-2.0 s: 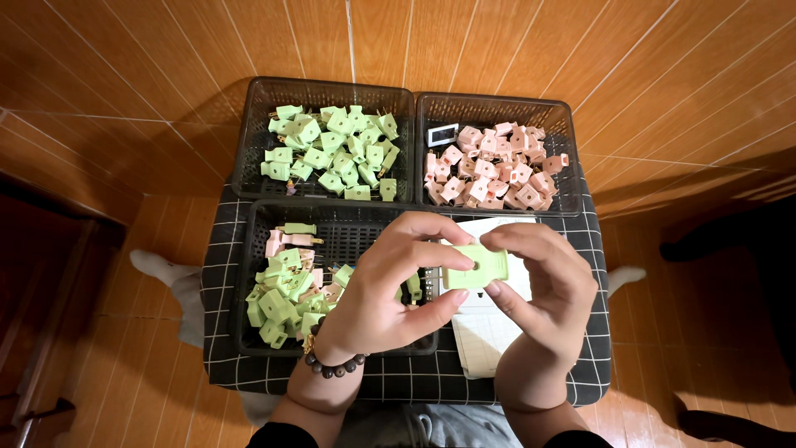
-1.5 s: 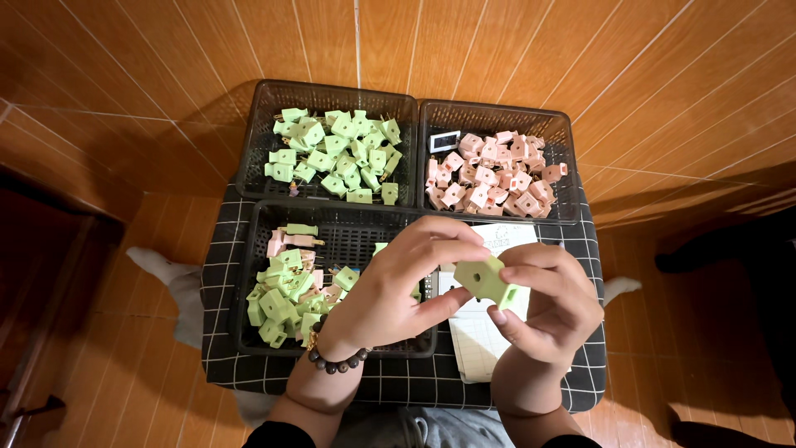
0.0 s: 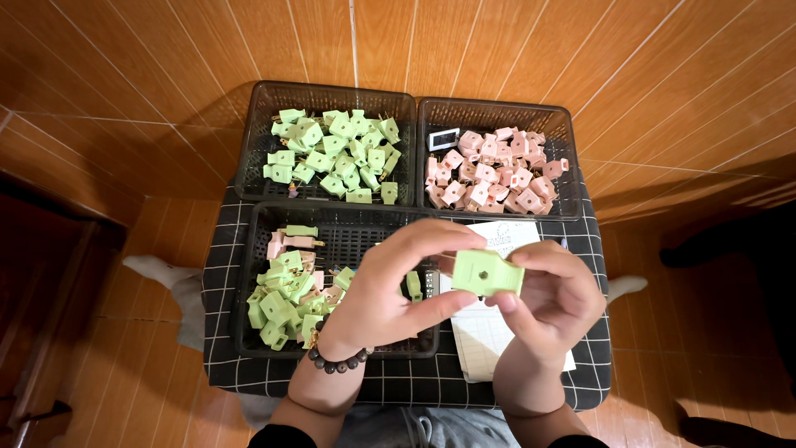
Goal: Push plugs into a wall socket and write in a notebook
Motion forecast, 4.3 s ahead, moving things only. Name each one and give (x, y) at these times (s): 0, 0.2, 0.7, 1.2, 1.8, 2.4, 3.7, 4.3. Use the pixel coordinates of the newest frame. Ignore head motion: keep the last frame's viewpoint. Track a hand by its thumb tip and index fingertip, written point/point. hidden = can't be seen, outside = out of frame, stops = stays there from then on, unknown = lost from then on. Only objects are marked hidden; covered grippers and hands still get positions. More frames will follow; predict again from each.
light green plug: (485, 274) (476, 268) (471, 272) (470, 269) (471, 295) (484, 284) (489, 270) (473, 270)
left hand: (473, 294)/(479, 246) (461, 279)/(466, 248) (456, 274)/(460, 260) (472, 288)/(464, 245) (477, 304)/(483, 272) (467, 310)/(472, 262) (469, 286)/(478, 239) (479, 302)/(466, 243)
right hand: (501, 293)/(520, 262) (488, 283)/(506, 264) (486, 272)/(494, 250) (471, 282)/(459, 253) (470, 293)/(475, 255) (503, 294)/(525, 255) (509, 293)/(519, 283) (504, 269)/(499, 289)

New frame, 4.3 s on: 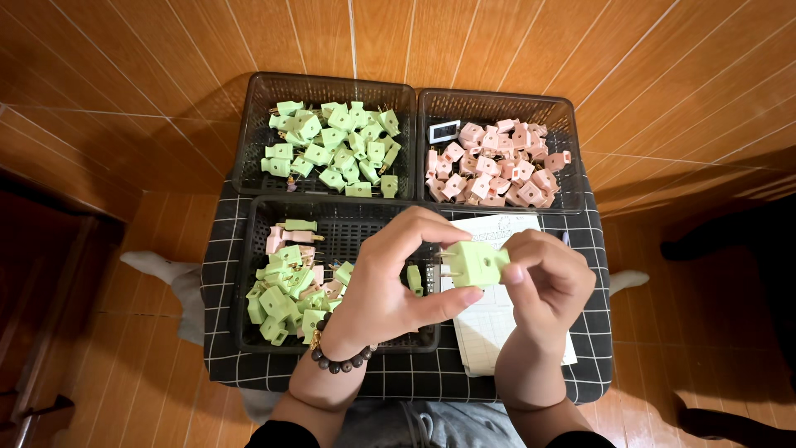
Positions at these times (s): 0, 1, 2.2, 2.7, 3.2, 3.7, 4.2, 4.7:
light green plug: (476, 264) (480, 262) hidden hidden (475, 260) (455, 250) (436, 241) (416, 231)
left hand: (483, 297)/(469, 236) (490, 272)/(500, 239) (459, 277)/(454, 277) (466, 269)/(461, 271) (471, 268)/(490, 257) (489, 277)/(483, 269) (488, 270)/(484, 261) (442, 261)/(431, 244)
right hand: (508, 263)/(502, 283) (492, 283)/(473, 228) (467, 305)/(471, 250) (468, 305)/(474, 253) (471, 307)/(480, 254) (477, 307)/(481, 253) (477, 309)/(482, 241) (488, 315)/(501, 259)

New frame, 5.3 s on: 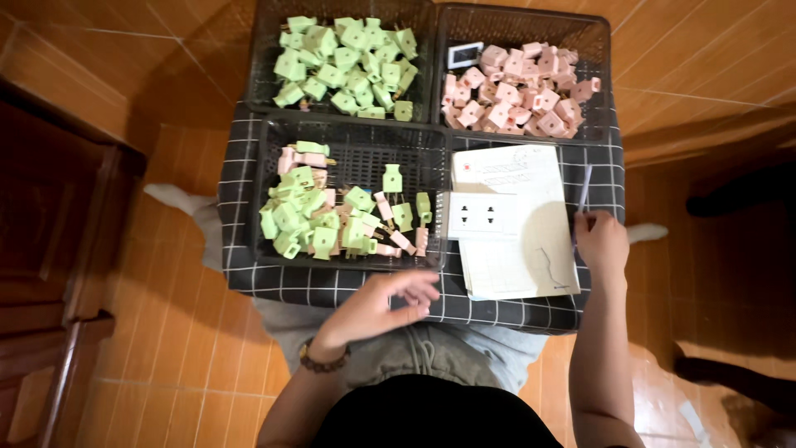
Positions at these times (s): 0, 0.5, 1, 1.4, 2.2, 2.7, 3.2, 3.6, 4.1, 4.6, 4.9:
lavender pen: (582, 203) (631, 175) (622, 141) (582, 166) (571, 181) (567, 181) (559, 181) (566, 184) (595, 213) hidden hidden
left hand: (427, 311)/(440, 277) (445, 304)/(459, 293) (510, 352)/(514, 357) (507, 349)/(508, 357) (500, 344)/(496, 347) (498, 342)/(492, 342) (499, 342)/(490, 340) (498, 341)/(490, 340) (505, 352)/(506, 358) (414, 211)/(425, 208) (344, 202)/(366, 185)
right hand: (574, 216)/(581, 224) (584, 190)/(614, 172) (591, 142)/(617, 112) (587, 154)/(563, 174) (544, 141)/(549, 159) (534, 144)/(540, 157) (525, 146)/(535, 159) (533, 150)/(540, 156) (597, 198)/(586, 172) (574, 186)/(568, 169) (543, 164)/(538, 148)

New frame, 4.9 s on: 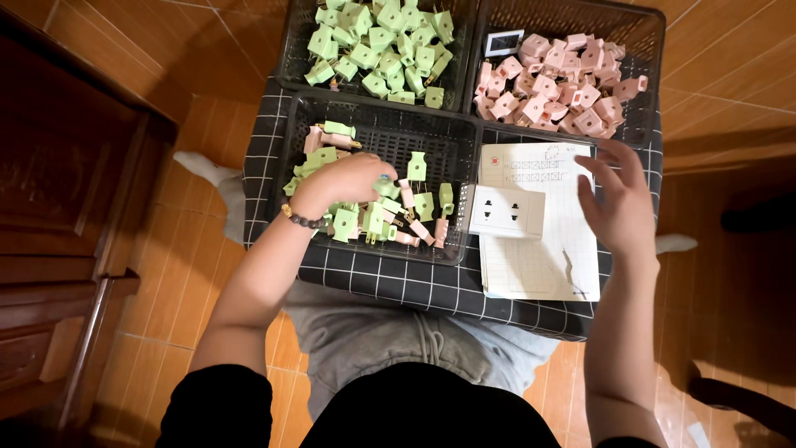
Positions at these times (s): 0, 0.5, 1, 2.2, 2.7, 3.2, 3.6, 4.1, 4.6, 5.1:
light green plug: (384, 187) (475, 159) (549, 195) (550, 189) (533, 195) (548, 184) (552, 187) (556, 180) (541, 168) (552, 196)
left hand: (372, 196)/(395, 180) (466, 181)/(490, 136) (531, 185)/(576, 142) (537, 193)/(555, 132) (542, 186)/(569, 142) (544, 191)/(552, 130) (532, 183)/(551, 144) (535, 167)/(542, 159) (540, 170)/(541, 103) (525, 180)/(558, 133)
right hand: (584, 176)/(581, 158) (537, 200)/(557, 139) (564, 203)/(590, 167) (584, 196)/(586, 162) (549, 169)/(550, 137) (577, 191)/(570, 165) (579, 196)/(587, 162) (573, 198)/(589, 177) (551, 175)/(565, 146) (563, 204)/(586, 179)

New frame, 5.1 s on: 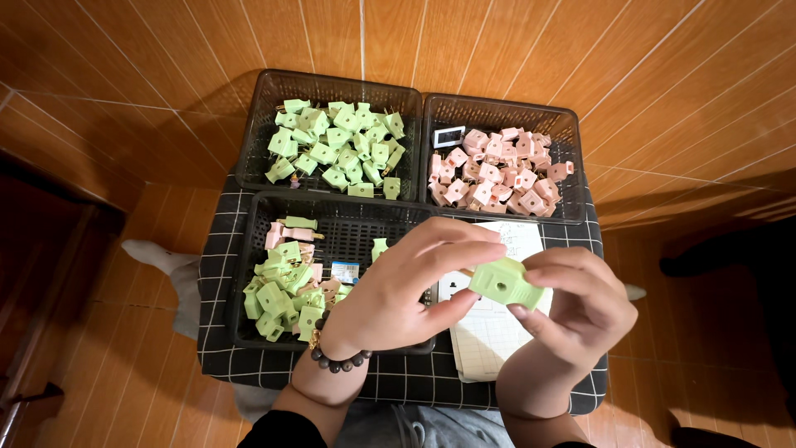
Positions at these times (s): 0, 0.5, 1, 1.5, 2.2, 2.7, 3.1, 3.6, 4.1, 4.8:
light green plug: (505, 284) (513, 290) (510, 281) (504, 283) (513, 279) (509, 265) (502, 261) (498, 256) (502, 262) (502, 270)
left hand: (476, 285)/(497, 252) (489, 314)/(495, 256) (480, 293)/(493, 252) (494, 292)/(520, 245) (491, 306)/(498, 230) (482, 270)/(498, 256) (482, 281)/(481, 259) (482, 275)/(486, 246) (476, 279)/(485, 246) (494, 269)/(517, 236)
right hand: (514, 300)/(531, 275) (530, 311)/(534, 270) (520, 297)/(537, 267) (489, 299)/(512, 272) (538, 290)/(537, 263) (523, 275)/(537, 250) (514, 276)/(527, 258) (504, 267)/(516, 240) (511, 279)/(528, 240) (486, 286)/(512, 263)

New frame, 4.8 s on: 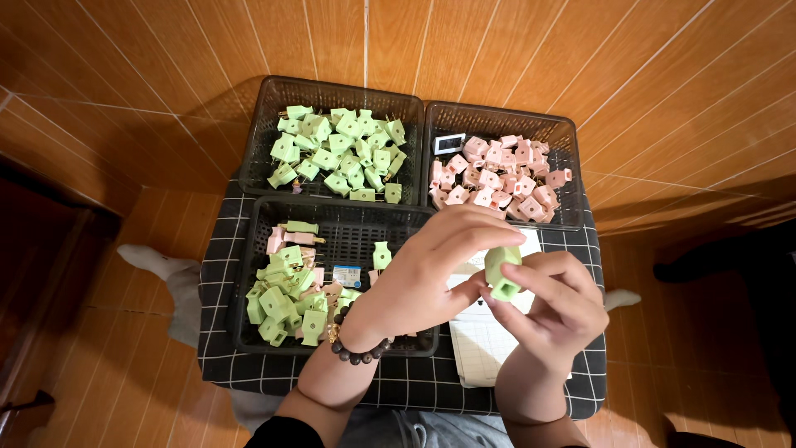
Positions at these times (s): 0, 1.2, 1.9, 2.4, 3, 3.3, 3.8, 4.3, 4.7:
light green plug: (502, 273) (498, 268) (493, 277) (494, 279) (500, 274) (481, 273) (451, 272) hidden hidden
left hand: (495, 271)/(518, 239) (489, 293)/(484, 240) (503, 302)/(509, 254) (482, 290)/(506, 262) (500, 303)/(507, 247) (487, 302)/(484, 246) (469, 289)/(453, 267) (485, 301)/(476, 290) (493, 304)/(490, 288)
right hand: (487, 288)/(512, 265) (513, 281)/(512, 251) (494, 298)/(487, 253) (502, 287)/(509, 264) (509, 288)/(531, 278) (488, 310)/(504, 286) (470, 317)/(487, 266) stops

